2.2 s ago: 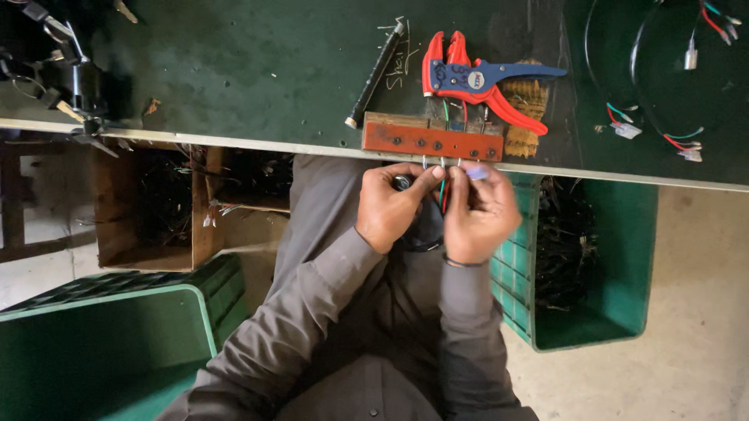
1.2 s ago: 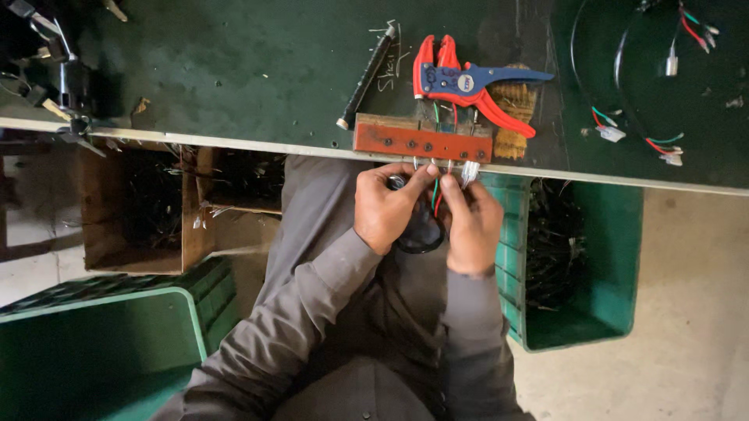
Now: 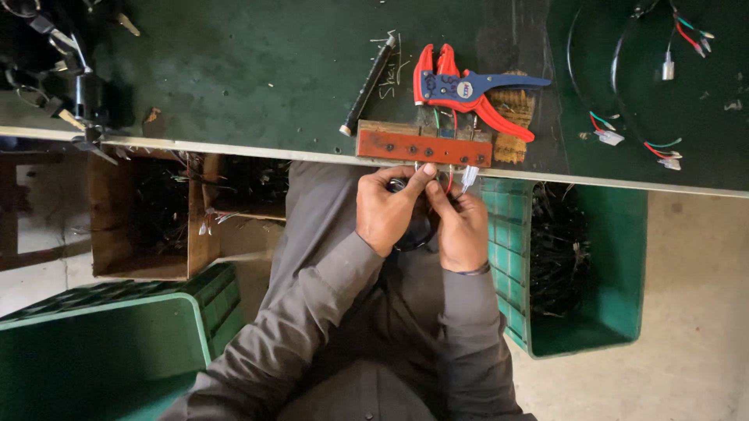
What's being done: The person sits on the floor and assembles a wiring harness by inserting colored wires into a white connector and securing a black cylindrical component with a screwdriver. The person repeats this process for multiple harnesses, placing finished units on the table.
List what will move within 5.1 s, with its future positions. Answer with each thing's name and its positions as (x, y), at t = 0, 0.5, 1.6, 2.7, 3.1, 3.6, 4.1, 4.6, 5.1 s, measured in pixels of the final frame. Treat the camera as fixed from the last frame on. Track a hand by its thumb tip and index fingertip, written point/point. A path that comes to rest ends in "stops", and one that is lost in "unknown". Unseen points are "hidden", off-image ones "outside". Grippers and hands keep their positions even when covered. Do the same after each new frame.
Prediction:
black ignition switch with wire harness: (398, 187) (395, 184) (438, 291) (432, 268) (438, 265) (438, 263) (458, 271) (439, 246) (449, 256)
pair of black-headed keys on a ring: hidden hidden hidden (457, 272) (466, 289) (466, 295) (553, 283) (494, 264) (471, 271)
left hand: (428, 168)/(423, 178) (428, 166)/(425, 179) (439, 309)/(454, 262) (447, 297)/(456, 258) (450, 291)/(461, 263) (451, 289)/(463, 261) (479, 303)/(494, 263) (436, 264)/(465, 241) (443, 273)/(464, 243)
right hand: (435, 186)/(426, 183) (435, 181)/(428, 175) (433, 179)/(429, 176) (469, 264)/(463, 255) (477, 287)/(471, 268) (473, 288)/(478, 265) (563, 290)/(542, 280) (509, 269)/(507, 258) (472, 267)/(473, 264)

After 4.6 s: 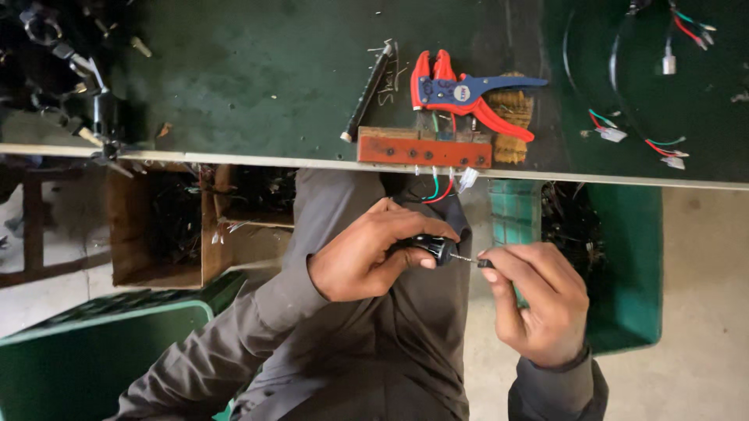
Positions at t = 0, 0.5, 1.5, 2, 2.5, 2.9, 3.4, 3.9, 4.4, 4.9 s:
black ignition switch with wire harness: (431, 247) (440, 258) (612, 18) stops
black ignition switch with wire harness: hidden hidden hidden outside (354, 232) (348, 214) (382, 224) (389, 229) (389, 232) (381, 197)
pair of black-headed keys on a ring: (482, 263) (463, 272) hidden hidden hidden hidden hidden hidden hidden hidden
right hand: (497, 268)/(494, 257) (464, 268)/(465, 265) (472, 235)/(469, 229) (474, 261)/(472, 254) (536, 235)/(502, 229) (466, 240)/(443, 235) (464, 243)/(457, 233) (449, 263)/(438, 239) (435, 244)/(434, 237) (434, 191)/(442, 196)

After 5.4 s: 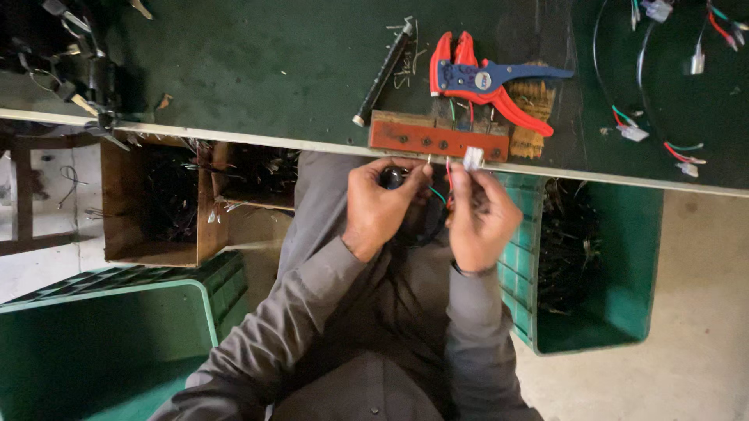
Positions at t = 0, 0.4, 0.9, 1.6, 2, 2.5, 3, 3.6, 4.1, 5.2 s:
black ignition switch with wire harness: (394, 179) (413, 182) (411, 179) (414, 180) (414, 179) (413, 175) (472, 323) (454, 251) (449, 251) (442, 239)
pair of black-headed keys on a ring: hidden hidden hidden hidden hidden hidden hidden (481, 251) (476, 250) (498, 247)
left hand: (429, 167)/(427, 169) (448, 175)/(443, 194) (446, 170)/(444, 188) (448, 171)/(443, 186) (448, 168)/(443, 179) (445, 167)/(439, 179) (462, 338)/(495, 311) (452, 274)/(465, 243) (451, 280)/(466, 238) (447, 257)/(467, 228)
right hand: (455, 175)/(461, 175) (470, 179)/(481, 187) (492, 179)/(486, 180) (485, 171)/(476, 175) (468, 176)/(467, 176) (459, 176)/(451, 176) (460, 174)/(452, 173) (483, 258)/(491, 250) (470, 274)/(487, 249) (495, 247)/(510, 240)

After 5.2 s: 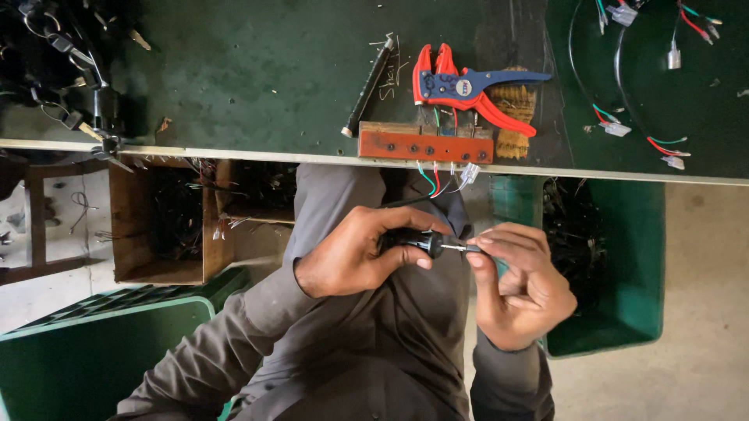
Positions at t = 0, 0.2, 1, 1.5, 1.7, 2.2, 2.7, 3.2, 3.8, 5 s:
black ignition switch with wire harness: (415, 242) (418, 249) (698, 209) (678, 94) stops
black ignition switch with wire harness: (105, 110) (105, 110) (105, 110) (91, 114) (235, 212) (371, 216) (379, 216) (322, 207) (396, 218) (384, 238)
pair of black-headed keys on a ring: (470, 248) (453, 256) hidden hidden hidden hidden hidden hidden hidden hidden
left hand: (424, 261)/(441, 231) (420, 265)/(444, 236) (345, 276)/(368, 230) (100, 103)/(64, 88) (314, 204)/(305, 167) (402, 224)/(401, 191) (413, 223)/(407, 212) (358, 193)/(356, 191) (422, 231)/(425, 227) (424, 242)/(422, 239)
right hand: (469, 248)/(481, 240) (449, 253)/(457, 246) (568, 189)/(588, 154) (435, 243)/(431, 235) (440, 248)/(439, 237) (446, 244)/(423, 240) (473, 235)/(451, 226) (474, 228)/(479, 220) (452, 245)/(452, 234) (433, 252)/(432, 254)

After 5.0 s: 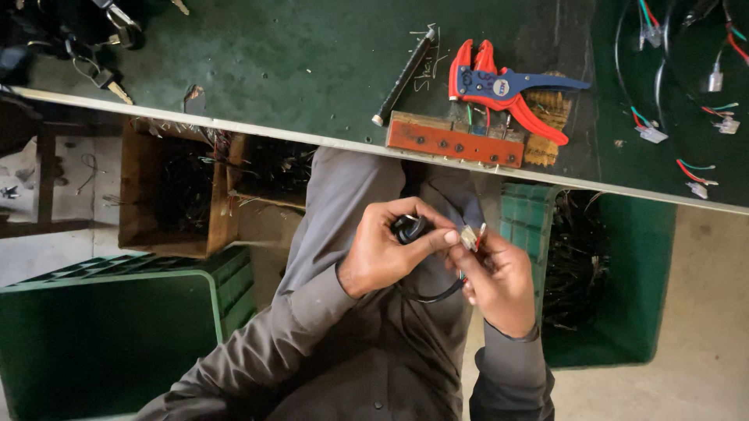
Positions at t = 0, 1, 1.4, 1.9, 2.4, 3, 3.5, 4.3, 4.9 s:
black ignition switch with wire harness: (407, 228) (403, 223) (406, 217) (408, 204) (400, 181) (399, 180) (414, 183) stops
left hand: (451, 236)/(448, 232) (446, 229)/(444, 216) (452, 222)/(449, 219) (448, 209)/(446, 201) (440, 177)/(437, 175) (439, 166)/(436, 168) (450, 177)/(450, 187) (451, 177)/(451, 187) (455, 173)/(453, 186)
right hand: (456, 246)/(454, 249) (453, 227)/(453, 227) (456, 224)/(455, 221) (454, 214)/(451, 216) (463, 181)/(467, 190) (477, 180)/(482, 174) (471, 188)/(473, 195) (458, 168)/(465, 163) (505, 183)/(510, 177)

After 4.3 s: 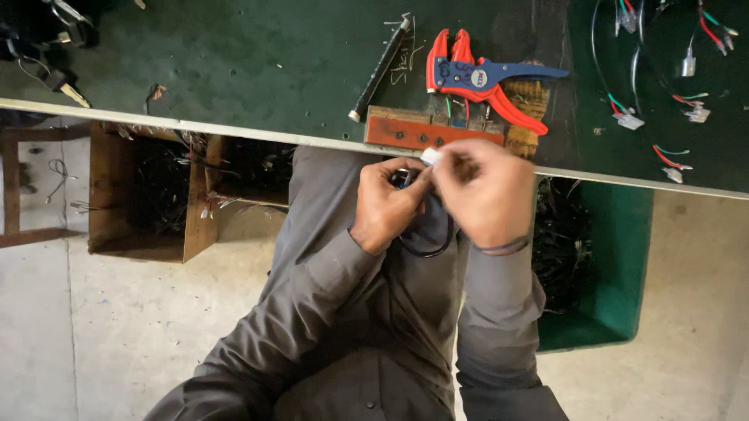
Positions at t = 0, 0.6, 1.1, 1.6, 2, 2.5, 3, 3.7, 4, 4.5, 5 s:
black ignition switch with wire harness: (403, 179) (402, 175) (402, 174) (402, 173) (401, 172) (452, 316) (457, 266) (442, 257) (436, 238) (432, 239) (451, 263)
pair of black-headed keys on a ring: hidden hidden hidden hidden hidden (483, 329) (478, 258) (468, 278) (696, 313) (494, 259) (475, 257)
left hand: (436, 169)/(436, 178) (440, 165)/(438, 178) (439, 165)/(436, 176) (439, 163)/(436, 176) (436, 161)/(431, 167) (455, 339)/(484, 307) (446, 280)/(469, 247) (453, 284)/(476, 255) (442, 265)/(473, 236) (431, 258)/(463, 227) (440, 277)/(470, 244)
right hand: (443, 159)/(449, 154) (489, 172)/(494, 167) (482, 172)/(484, 167) (484, 177)/(472, 174) (443, 170)/(430, 174) (451, 165)/(441, 165) (477, 273)/(478, 256) (470, 278)/(472, 266) (575, 291)/(572, 278) (500, 253)/(505, 250) (465, 252)/(461, 264)

